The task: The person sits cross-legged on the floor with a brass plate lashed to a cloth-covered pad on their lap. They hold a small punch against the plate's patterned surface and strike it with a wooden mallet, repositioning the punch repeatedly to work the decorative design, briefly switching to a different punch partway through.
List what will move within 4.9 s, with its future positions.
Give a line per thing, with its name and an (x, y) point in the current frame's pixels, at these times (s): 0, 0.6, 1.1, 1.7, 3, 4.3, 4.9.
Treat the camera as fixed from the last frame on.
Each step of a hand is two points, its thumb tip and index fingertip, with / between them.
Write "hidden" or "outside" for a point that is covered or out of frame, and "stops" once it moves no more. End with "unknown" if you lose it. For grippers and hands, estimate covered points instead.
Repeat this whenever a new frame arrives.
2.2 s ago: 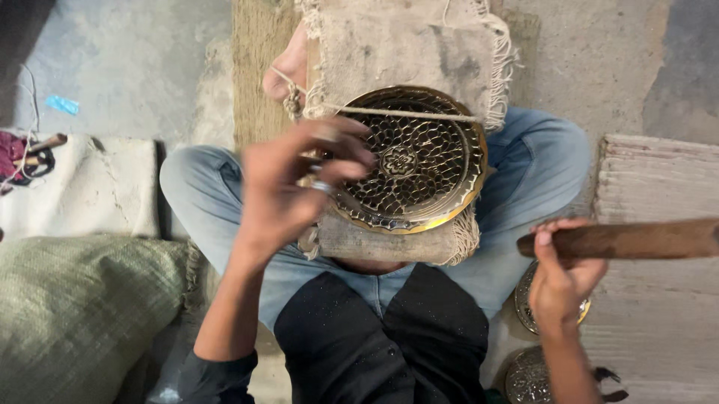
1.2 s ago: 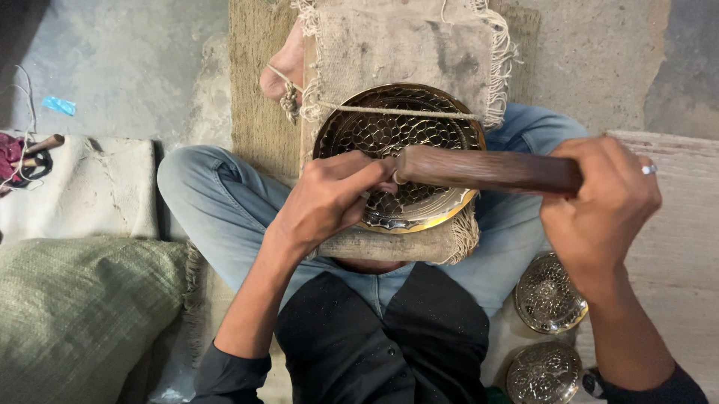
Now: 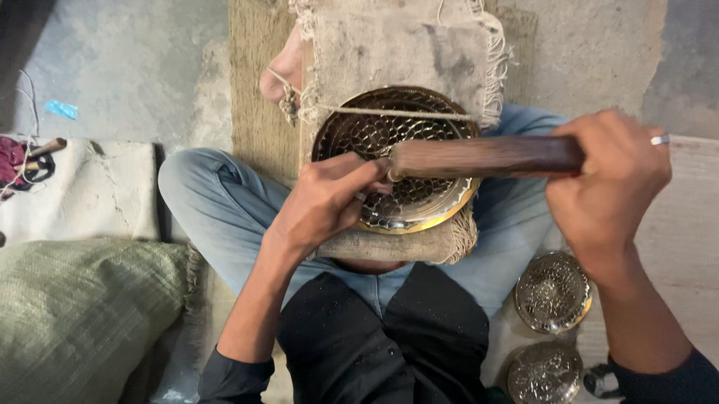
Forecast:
wooden mallet stick: (494, 157) (527, 148) (492, 161) (487, 163) (590, 165) (585, 194) (580, 117)
small metal punch: (392, 175) (395, 175) (393, 176) (390, 175) (271, 166) (226, 159) (244, 158)
left hand: (353, 195)/(382, 168) (353, 199)/(385, 168) (353, 199)/(387, 172) (353, 200)/(387, 177) (306, 149)/(302, 152) (248, 154)/(226, 149) (281, 155)/(260, 153)
right hand: (562, 160)/(559, 146) (532, 160)/(546, 149) (540, 160)/(542, 146) (540, 157)/(541, 151) (521, 177)/(537, 176) (484, 227)/(503, 222) (462, 178)/(481, 175)

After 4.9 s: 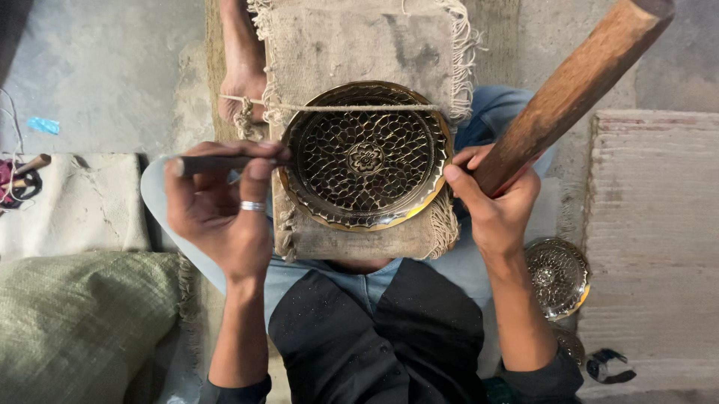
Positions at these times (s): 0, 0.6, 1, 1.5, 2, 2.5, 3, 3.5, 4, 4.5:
wooden mallet stick: (567, 99) (571, 92) (622, 121) (546, 110) (496, 137) (495, 138) (516, 117) (490, 128) (478, 131) (499, 128)
small metal punch: (222, 164) (397, 153) (395, 154) (398, 156) (391, 160) (383, 157) (383, 160) stops
left hand: (260, 157)/(239, 158) (383, 180)/(399, 140) (376, 174)/(392, 143) (368, 185)/(386, 143) (368, 182)/(383, 144) (368, 188)/(383, 154) (360, 183)/(375, 148) (359, 190)/(374, 147) stops
right hand: (451, 169)/(471, 165) (457, 172)/(479, 162) (528, 152)/(552, 113) (572, 116)/(558, 71) (556, 125)/(534, 94) (560, 141)/(536, 113) (545, 118)/(560, 61) (544, 128)/(518, 90) (542, 143)/(516, 104) (539, 142)/(520, 108)

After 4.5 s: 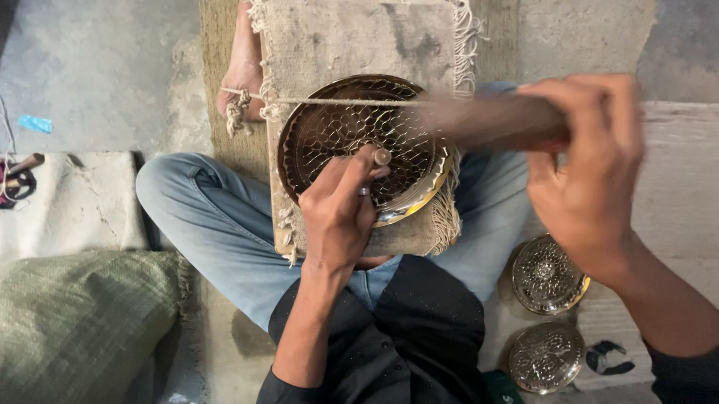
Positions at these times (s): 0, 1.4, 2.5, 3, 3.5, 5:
wooden mallet stick: (500, 121) (464, 116) (580, 85) (514, 152) (484, 150) (478, 161)
small metal punch: (381, 158) hidden (382, 180) (398, 169) (394, 170) (395, 176)
left hand: (358, 188)/(373, 147) (366, 160)/(372, 147) (371, 194)/(388, 161) (360, 197)/(391, 161) (369, 197)/(391, 169) (367, 198)/(390, 166)
right hand: (540, 135)/(522, 100) (556, 94)/(516, 59) (527, 161)/(556, 113) (548, 162)/(553, 110) (560, 161)/(527, 103) (537, 157)/(509, 120)

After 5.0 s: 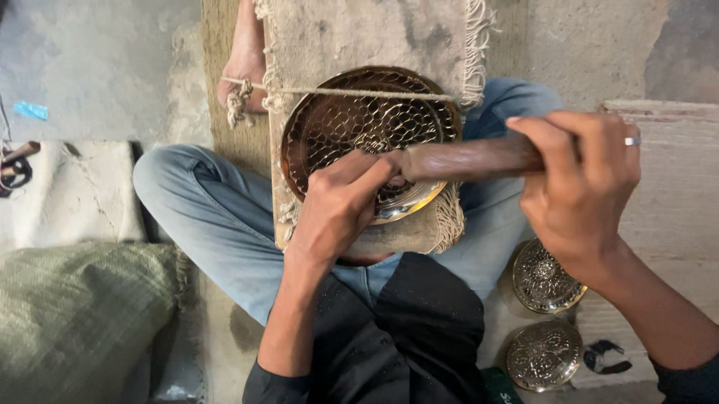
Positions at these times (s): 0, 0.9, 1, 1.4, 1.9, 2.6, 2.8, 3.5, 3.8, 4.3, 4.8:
wooden mallet stick: (483, 158) (502, 149) (576, 122) (604, 109) (506, 116) (439, 105) (435, 110) (440, 86) (430, 123) (462, 119) (447, 129)
small metal punch: (398, 172) (402, 177) (394, 176) (356, 173) (362, 176) (360, 172) (360, 171) (360, 169) hidden hidden hidden
left hand: (369, 193)/(393, 161) (370, 196)/(399, 165) (366, 194)/(392, 172) (371, 171)/(364, 157) (370, 178)/(367, 161) (367, 177)/(366, 157) (368, 177)/(369, 162) (365, 177)/(365, 163) (366, 178)/(370, 170) (371, 180)/(375, 164) (369, 183)/(372, 171)
right hand: (542, 156)/(517, 117) (563, 172)/(549, 114) (534, 164)/(587, 114) (550, 169)/(599, 123) (565, 118)/(569, 60) (520, 83)/(476, 28) (528, 84)/(472, 42) (522, 95)/(476, 50) (524, 89)/(488, 64) (503, 87)/(496, 65) (529, 111)/(492, 81)

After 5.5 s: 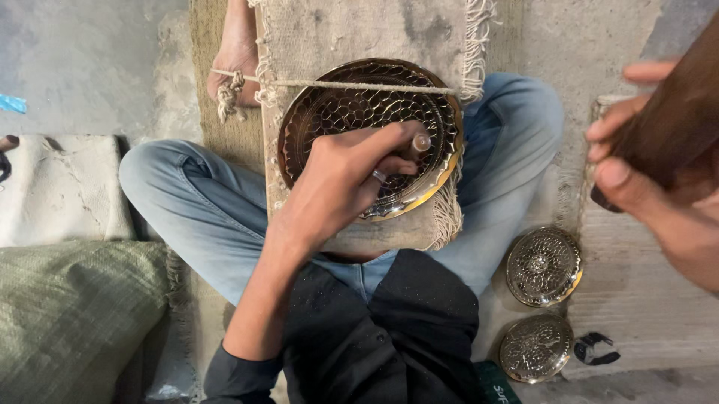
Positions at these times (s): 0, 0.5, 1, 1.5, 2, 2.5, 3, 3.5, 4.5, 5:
wooden mallet stick: (668, 123) (556, 150) (534, 138) (594, 102) (499, 138) (518, 133) (536, 121) (517, 155) (555, 159) (631, 130)
small metal punch: (418, 144) (419, 153) (419, 153) (420, 150) (411, 148) (419, 151) (420, 153) (401, 165) (432, 155) (416, 160)
left hand: (371, 176)/(417, 129) (370, 178)/(408, 138) (371, 177)/(406, 138) (372, 182)/(406, 138) (371, 177)/(398, 149) (368, 180)/(405, 136) (369, 180)/(407, 138) (372, 170)/(406, 142) (378, 166)/(420, 139) (376, 191)/(410, 152)
right hand: (583, 154)/(621, 69) (579, 149)/(617, 91) (556, 139)/(567, 98) (525, 137)/(578, 90) (566, 141)/(539, 100) (549, 129)/(554, 89) (532, 140)/(549, 94) (539, 173)/(552, 126) (570, 178)/(598, 142) (556, 200)/(594, 171)

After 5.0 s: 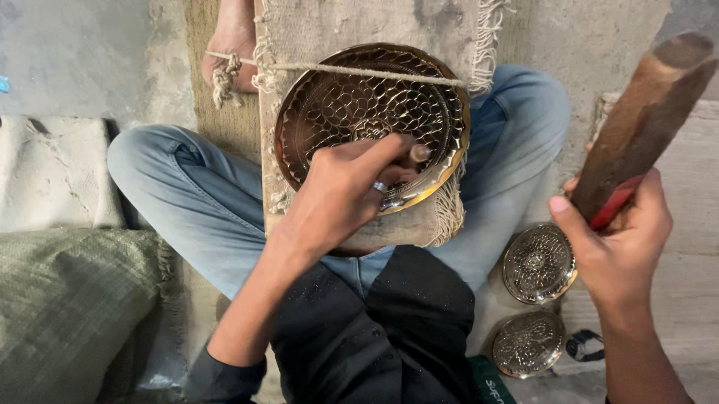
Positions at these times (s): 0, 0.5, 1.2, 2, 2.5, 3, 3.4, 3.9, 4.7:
wooden mallet stick: (635, 129) (594, 144) (495, 166) (589, 136) (543, 151) (621, 123) (636, 127) (537, 121) (530, 124)
left hand: (374, 185)/(411, 145) (368, 189)/(405, 146) (362, 190)/(395, 155) (361, 190)/(400, 149) (366, 181)/(403, 148) (362, 181)/(403, 142) (368, 181)/(406, 152) (368, 184)/(407, 146) (367, 181)/(403, 146)
right hand: (556, 198)/(595, 170) (562, 185)/(603, 130) (551, 183)/(559, 147) (539, 186)/(578, 151) (557, 187)/(557, 147) (538, 194)/(581, 156) (573, 184)/(636, 144) (549, 153)/(564, 100) (551, 153)/(576, 105)

